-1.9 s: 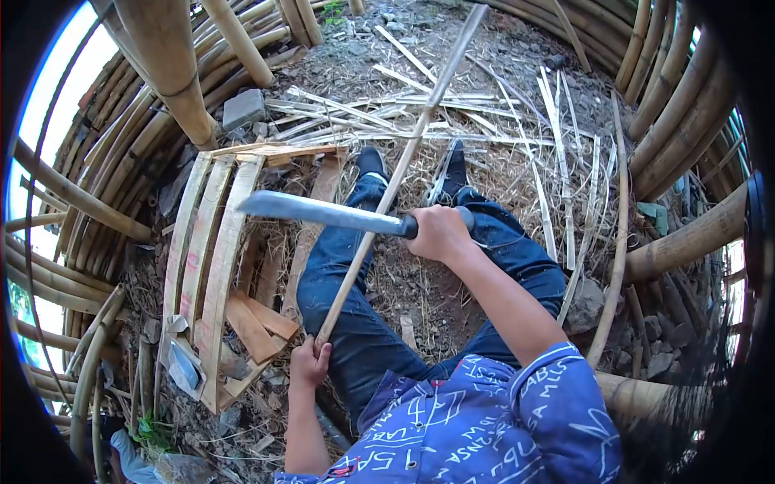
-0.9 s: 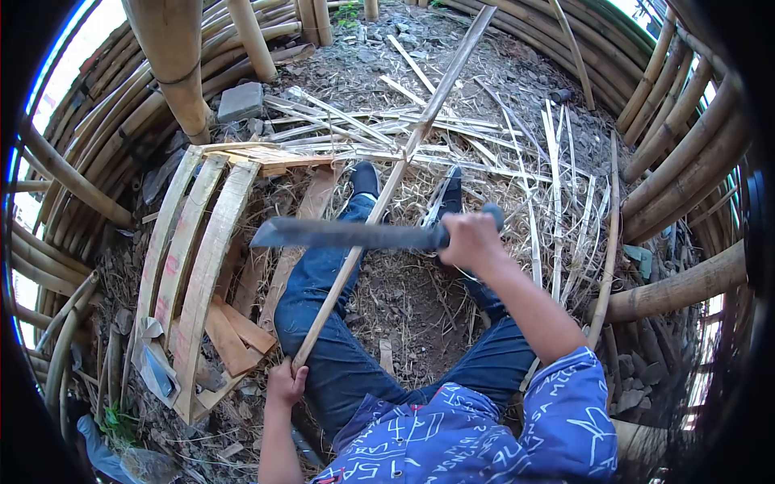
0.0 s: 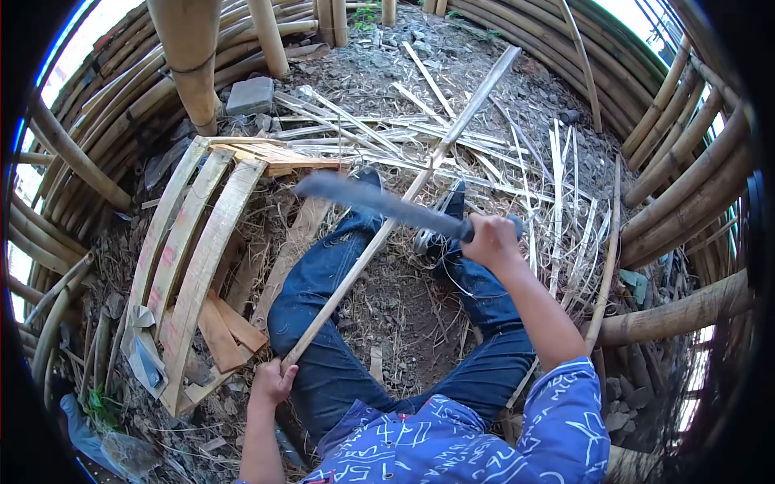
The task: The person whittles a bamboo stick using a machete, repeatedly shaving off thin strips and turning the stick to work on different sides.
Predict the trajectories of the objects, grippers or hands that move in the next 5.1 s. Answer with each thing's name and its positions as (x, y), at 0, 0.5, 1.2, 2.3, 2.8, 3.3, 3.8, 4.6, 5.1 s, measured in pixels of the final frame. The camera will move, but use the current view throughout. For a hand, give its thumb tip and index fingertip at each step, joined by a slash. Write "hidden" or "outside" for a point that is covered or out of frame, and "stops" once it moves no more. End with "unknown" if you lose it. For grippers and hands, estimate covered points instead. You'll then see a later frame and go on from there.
machete with dark handle: (406, 213) (441, 149) (452, 160) (418, 215) (440, 153) (509, 117) (501, 112) (480, 197) (511, 194)
long flat bamboo stick: (402, 203) (413, 204) (402, 213) (405, 206) (404, 201) (418, 209) (418, 210) (403, 265) (395, 286)
left hand: (298, 364)/(282, 371) (297, 365)/(281, 372) (296, 363)/(282, 372) (297, 363)/(281, 371) (297, 362)/(282, 372) (297, 362)/(280, 372) (291, 372)/(277, 379) (268, 430)/(261, 416) (257, 430)/(254, 424)
right hand: (468, 228)/(473, 224) (498, 202)/(505, 197) (497, 195)/(505, 192) (476, 236)/(484, 232) (492, 192)/(500, 188) (538, 164)/(544, 166) (536, 168)/(544, 168) (529, 221)/(533, 219) (555, 222)/(559, 217)

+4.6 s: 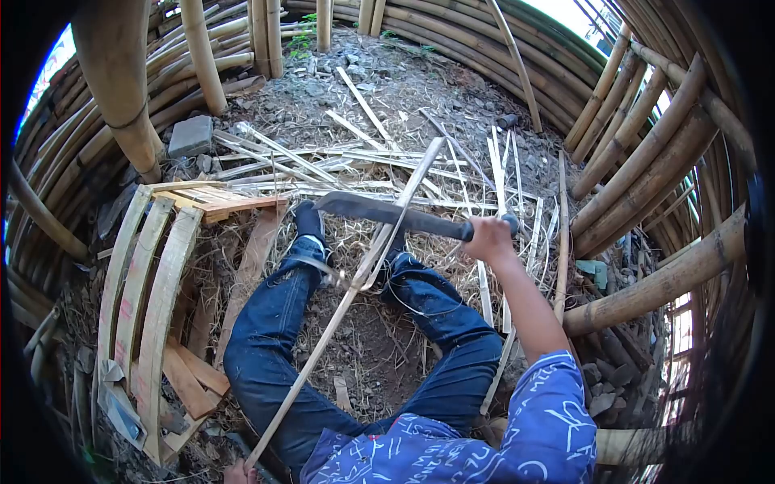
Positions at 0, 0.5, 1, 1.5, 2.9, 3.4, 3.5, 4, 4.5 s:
machete with dark handle: (414, 219) (447, 211) (522, 175) (441, 251) (287, 320) (340, 328) (337, 327) (331, 318) (333, 321)
long flat bamboo stick: (351, 293) (347, 314) (319, 332) (325, 289) (324, 310) (332, 326) stops
left hand: (252, 470)/(241, 457) (242, 471)/(237, 465) outside (264, 444)/(256, 453) (299, 428)/(286, 431) outside unknown
right hand: (466, 235)/(470, 233) (495, 231)/(498, 226) (539, 223)/(545, 225) (449, 323)/(456, 327) (309, 379)/(321, 375) (321, 361)/(328, 360) (320, 361)/(328, 361) (323, 373)/(331, 374) (324, 371)/(333, 373)

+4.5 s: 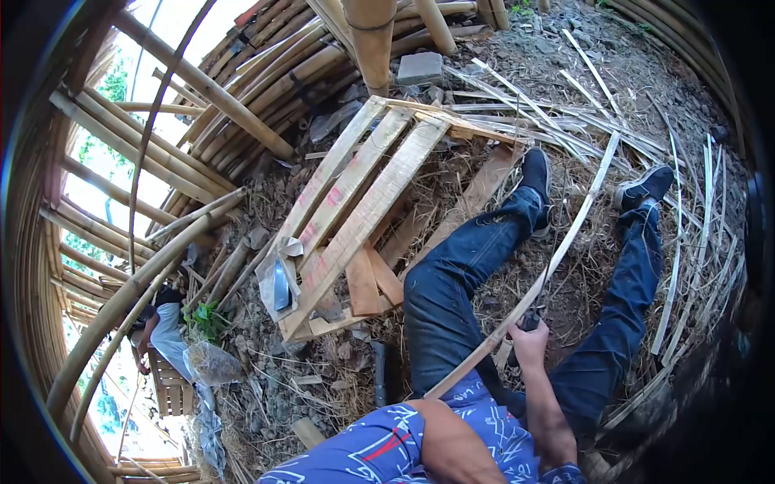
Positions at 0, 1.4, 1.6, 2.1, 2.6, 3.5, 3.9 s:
machete with dark handle: (541, 272) (549, 267) (548, 270) (550, 271) (552, 278) (545, 289) (526, 289)
long flat bamboo stick: (542, 280) (546, 278) (546, 278) (546, 276) (545, 278) (558, 260) (541, 258)
right hand: (510, 319)/(517, 323) (510, 320)/(516, 325) (508, 320)/(514, 324) (507, 322)/(516, 324) (511, 323)/(515, 323) (510, 331)/(514, 334) (516, 358)/(521, 357)

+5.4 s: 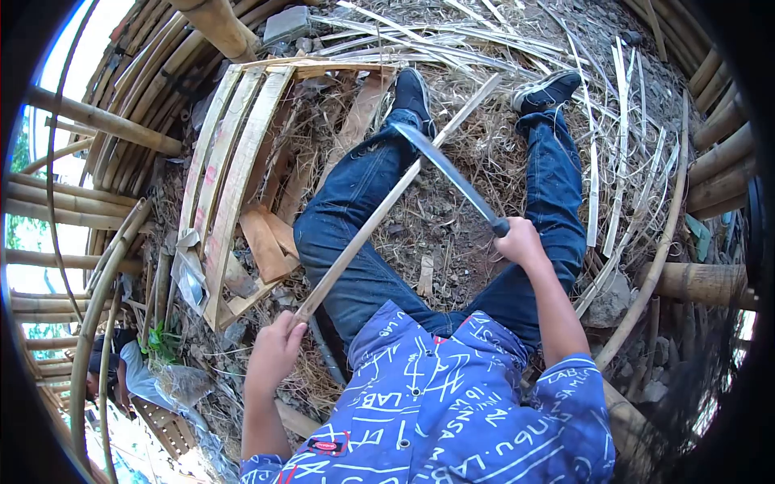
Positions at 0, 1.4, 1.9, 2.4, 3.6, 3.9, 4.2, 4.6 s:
machete with dark handle: (458, 181) (380, 229) (449, 165) (451, 172) (432, 181) (447, 169) (465, 156) (467, 125)
long flat bamboo stick: (395, 195) (413, 193) (398, 207) (396, 212) (372, 219) (361, 220) (341, 220) (338, 204)
left hand: (303, 322)/(295, 324) (321, 320)/(312, 319) (303, 336)/(293, 339) (297, 345)/(281, 350) (278, 327)/(262, 336) (243, 346)/(232, 353) (215, 344)/(207, 352) (199, 353)/(192, 366)
right hand: (499, 237)/(500, 230) (436, 263)/(437, 255) (486, 207)/(490, 202) (489, 206)/(491, 202) (470, 222)/(471, 216) (482, 205)/(485, 201) (497, 192)/(500, 189) (503, 182)/(506, 178)

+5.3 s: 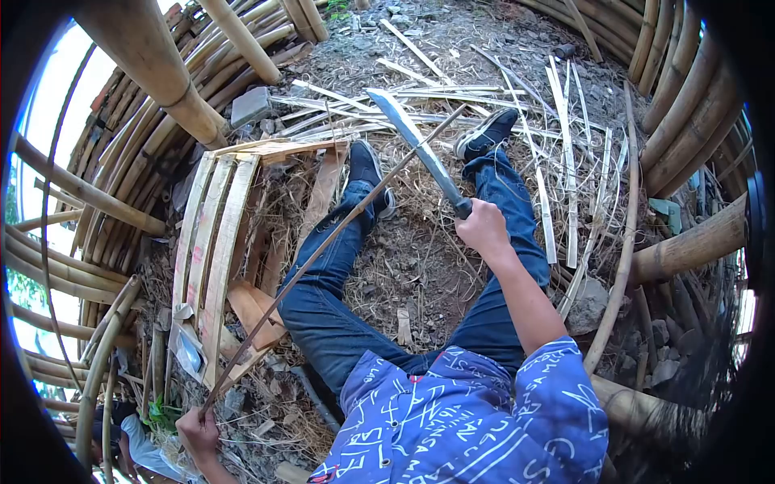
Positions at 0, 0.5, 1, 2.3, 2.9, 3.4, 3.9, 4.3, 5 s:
machete with dark handle: (431, 162) (442, 172) (447, 185) (455, 166) (452, 155) (454, 153) (404, 193) (478, 160) (439, 167)
long flat bamboo stick: (320, 250) (327, 257) (328, 273) (327, 256) (321, 239) (326, 237) (327, 246) (341, 270) (311, 229)
left hand: (208, 406)/(205, 415) (214, 401)/(209, 414) (228, 400)/(220, 411) (211, 398)/(205, 405) (205, 393)/(200, 401) (211, 387)/(205, 396) (223, 381)/(215, 388) (213, 401)/(206, 410) (203, 384)/(199, 393)
right hand: (462, 213)/(468, 209) (459, 225)/(471, 222) (448, 232)/(460, 232) (488, 213)/(492, 209) (480, 207)/(485, 200) (479, 205)/(485, 199) (441, 240)/(444, 232) (511, 191)/(518, 188) (472, 215)/(474, 209)

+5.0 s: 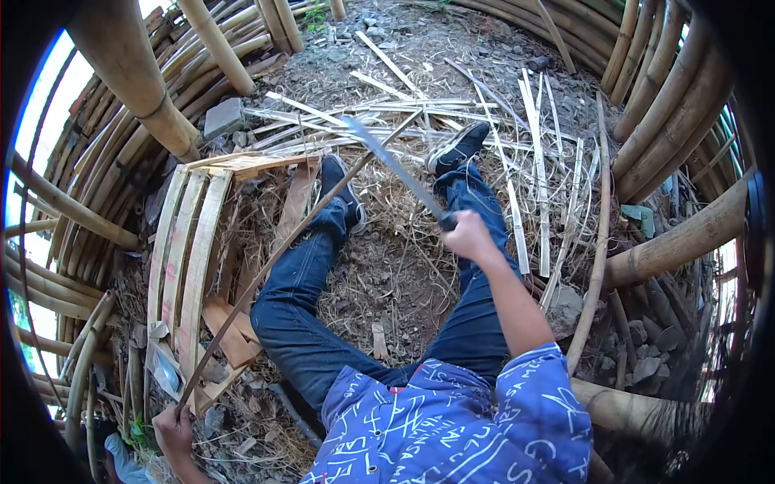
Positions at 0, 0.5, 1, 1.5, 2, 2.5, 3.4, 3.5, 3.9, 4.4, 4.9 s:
machete with dark handle: (412, 183) (401, 186) (494, 184) (361, 247) (365, 277) (453, 204) (369, 274) (357, 275) (403, 243) (389, 254) (361, 272)
long flat bamboo stick: (285, 246) (293, 262) (264, 260) (388, 205) (429, 209) (415, 256) (404, 264) (403, 267) (371, 285) (382, 283) (386, 283)
left hand: (184, 405)/(181, 414) (185, 421)/(180, 425) (190, 408)/(188, 414) (300, 374)/(299, 380) (338, 368)/(332, 371) (323, 386)/(314, 394) (320, 360)/(307, 365) (312, 356)/(302, 359) (306, 351)/(291, 359) (319, 349)/(304, 357) (317, 357)/(304, 363)
right hand: (445, 230)/(446, 224) (443, 235)/(446, 226) (491, 226)/(493, 231) (405, 309)/(405, 301) (429, 302)/(431, 289) (490, 251)/(498, 242) (419, 319)/(421, 311) (412, 316)/(413, 310) (427, 292)/(430, 291) (422, 307)/(425, 304) (415, 316)/(414, 309)

